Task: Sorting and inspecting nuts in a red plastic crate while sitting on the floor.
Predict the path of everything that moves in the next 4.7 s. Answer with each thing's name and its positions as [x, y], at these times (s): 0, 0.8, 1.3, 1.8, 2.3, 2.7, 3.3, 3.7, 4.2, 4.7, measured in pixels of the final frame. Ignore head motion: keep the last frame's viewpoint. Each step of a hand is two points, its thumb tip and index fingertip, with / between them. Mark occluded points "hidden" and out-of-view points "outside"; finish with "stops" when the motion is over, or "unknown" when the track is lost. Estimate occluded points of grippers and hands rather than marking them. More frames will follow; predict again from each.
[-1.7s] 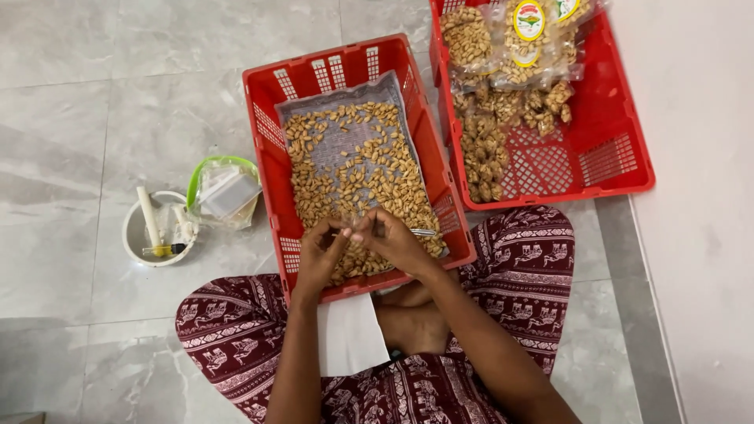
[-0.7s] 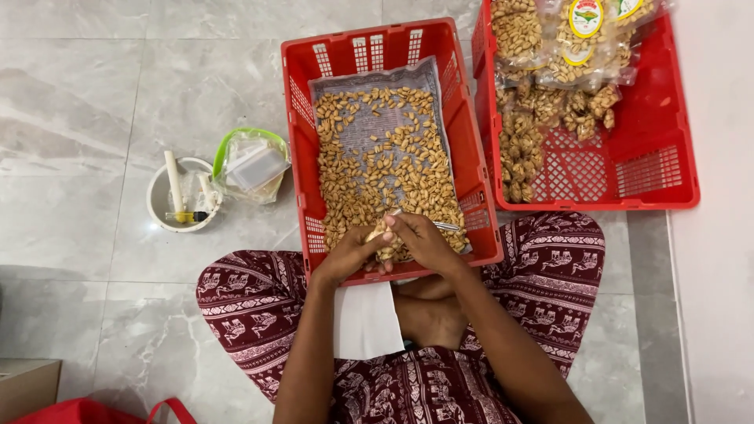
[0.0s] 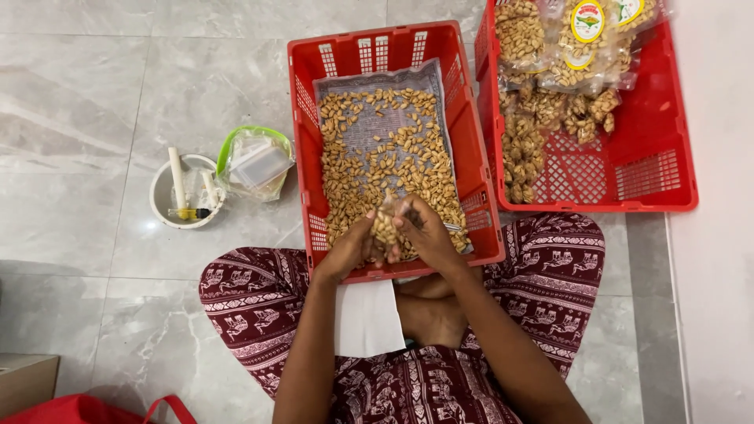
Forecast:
small clear plastic bag of nuts: [385, 226] [390, 222] [388, 223] [389, 222] [392, 220] [512, 173] [545, 192] [541, 188] [540, 189] hidden
left hand: [373, 212]/[397, 216] [398, 240]/[388, 206] [398, 230]/[386, 255] [401, 233]/[385, 253] [391, 235]/[386, 244] [395, 233]/[397, 232] [397, 235]/[397, 233] [396, 235]/[396, 231] [392, 234]/[392, 228] [366, 210]/[367, 204]
right hand: [389, 218]/[391, 218] [404, 207]/[408, 234] [405, 206]/[404, 237] [408, 209]/[399, 230] [408, 206]/[403, 223] [531, 151]/[522, 158] [551, 195]/[554, 194] [544, 194]/[547, 194] [543, 181]/[550, 186] [484, 222]/[489, 221]

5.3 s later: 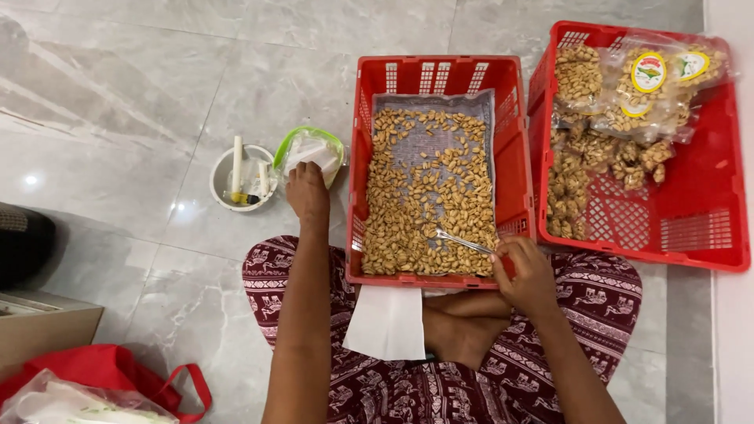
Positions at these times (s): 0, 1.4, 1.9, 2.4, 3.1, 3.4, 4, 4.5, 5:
small clear plastic bag of nuts: hidden hidden [317, 167] [395, 189] [434, 226] [434, 228] [437, 231] [430, 235] [435, 230]
left hand: [317, 174]/[316, 175] [324, 180]/[324, 181] [322, 166]/[314, 164] [392, 188]/[393, 188] [430, 223]/[423, 222] [431, 224]/[427, 222] [434, 230]/[436, 224] [431, 240]/[439, 226] [435, 239]/[447, 199]
right hand: [494, 255]/[499, 257] [493, 256]/[498, 258] [495, 257]/[500, 260] [494, 255]/[499, 257] [450, 237]/[446, 223] [445, 233]/[445, 223] [445, 234]/[441, 231] [430, 252]/[430, 239] [439, 237]/[436, 231]

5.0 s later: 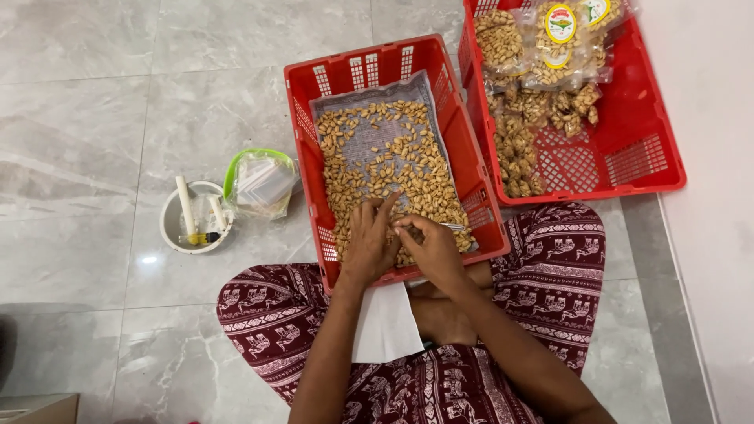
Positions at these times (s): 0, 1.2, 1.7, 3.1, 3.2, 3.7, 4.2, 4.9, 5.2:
small clear plastic bag of nuts: [394, 226] [391, 228] [391, 225] [378, 227] [377, 226] [388, 218] stops
metal spoon: [452, 227] [452, 227] [412, 224] [418, 226] [419, 216] [434, 201] [421, 207] [403, 204] [409, 203]
left hand: [397, 234]/[397, 193] [390, 241]/[397, 206] [395, 235]/[394, 205] [388, 226]/[382, 202] [390, 226]/[383, 202] [393, 228]/[386, 207] [391, 232]/[384, 209] [396, 232]/[390, 207] [400, 229]/[395, 208]
right hand: [398, 232]/[394, 227] [398, 237]/[395, 229] [409, 225]/[403, 216] [434, 231]/[425, 227] [438, 219]/[430, 216] [455, 205]/[453, 198] [437, 206]/[435, 197] [420, 199]/[420, 204] [427, 195]/[426, 199]

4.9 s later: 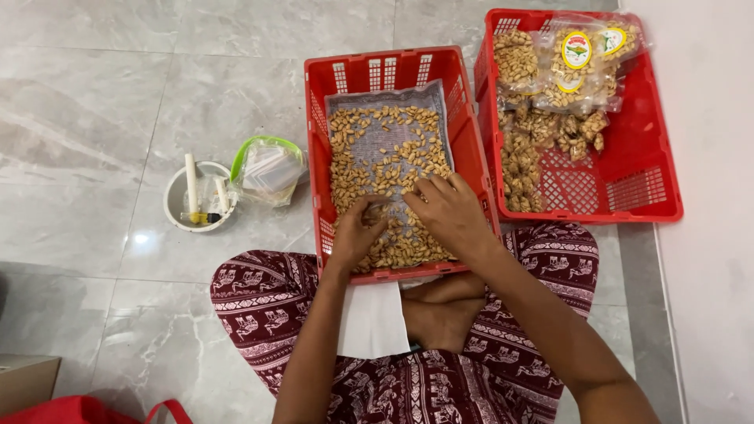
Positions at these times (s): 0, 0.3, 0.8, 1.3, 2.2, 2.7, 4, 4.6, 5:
small clear plastic bag of nuts: [378, 216] [381, 216] [374, 212] [372, 217] [379, 219] [384, 251] [387, 227] [395, 227] [393, 228]
metal spoon: [398, 198] [404, 197] [418, 183] [410, 240] [424, 197] [433, 221] [411, 213] [434, 194] [423, 194]
left hand: [390, 227]/[386, 202] [393, 223]/[390, 203] [386, 221]/[385, 211] [387, 222]/[390, 207] [382, 222]/[389, 215] [379, 265]/[394, 252] [406, 250]/[398, 235] [401, 243]/[406, 229] [403, 249]/[402, 225]
right hand: [415, 193]/[414, 199] [422, 190]/[421, 193] [446, 195]/[437, 188] [422, 241]/[415, 244] [444, 201]/[438, 200] [452, 226]/[445, 223] [436, 225]/[431, 218] [423, 206]/[422, 201] [414, 205]/[421, 197]

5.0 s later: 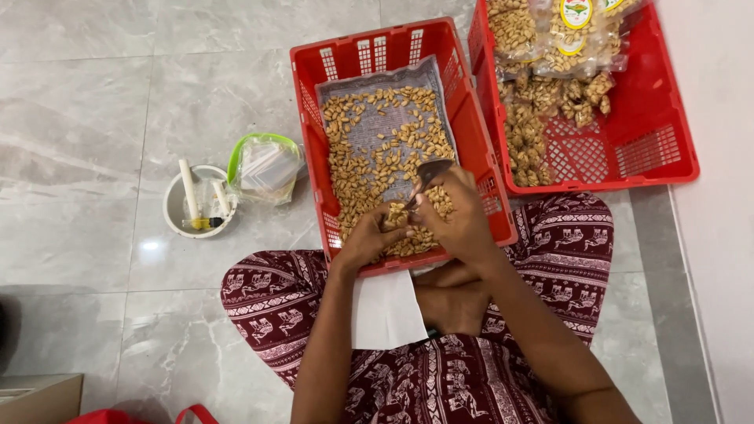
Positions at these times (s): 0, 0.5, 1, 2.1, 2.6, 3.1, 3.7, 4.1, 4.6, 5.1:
small clear plastic bag of nuts: [396, 218] [396, 221] [394, 217] [396, 216] [393, 216] [387, 211] [378, 210] [379, 213] [390, 216] [390, 209]
metal spoon: [424, 183] [425, 183] [424, 194] [426, 194] [425, 203] [450, 183] [428, 195] [411, 222] [448, 211] [448, 211]
left hand: [408, 239]/[406, 214] [407, 242]/[407, 212] [405, 235]/[405, 208] [407, 229]/[407, 207] [403, 233]/[403, 211] [398, 214]/[401, 187] [364, 194]/[378, 193] [366, 197]/[379, 196] [385, 199]/[401, 197] [398, 216]/[393, 197]
right hand: [415, 195]/[422, 186] [417, 198]/[421, 188] [412, 215]/[412, 203] [416, 208]/[414, 198] [414, 211]/[410, 205] [441, 187]/[443, 187] [439, 216]/[435, 204] [418, 229]/[417, 216] [384, 229]/[407, 242] [392, 228]/[399, 232]

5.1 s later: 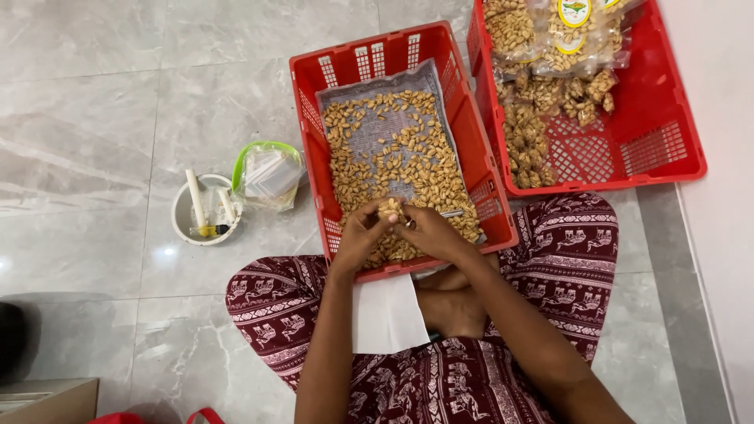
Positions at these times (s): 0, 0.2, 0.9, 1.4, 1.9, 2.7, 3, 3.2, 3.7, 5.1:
small clear plastic bag of nuts: [391, 213] [394, 211] [399, 221] [400, 224] [402, 223] [402, 225] [402, 225] [401, 227] [395, 207] [402, 229]
left hand: [400, 220]/[395, 202] [400, 217]/[395, 200] [402, 219]/[399, 207] [395, 215]/[394, 213] [393, 213]/[391, 211] [395, 215]/[393, 213] [395, 212]/[391, 207] [394, 216]/[391, 212] [383, 205]/[377, 208] [395, 218]/[388, 219]
right hand: [393, 232]/[402, 236] [394, 226]/[398, 204] [403, 208]/[401, 205] [401, 210]/[401, 200] [398, 211]/[401, 203] [400, 212]/[403, 210] [397, 211]/[400, 212] [400, 212]/[402, 212] [390, 221]/[396, 193] [401, 218]/[403, 210]

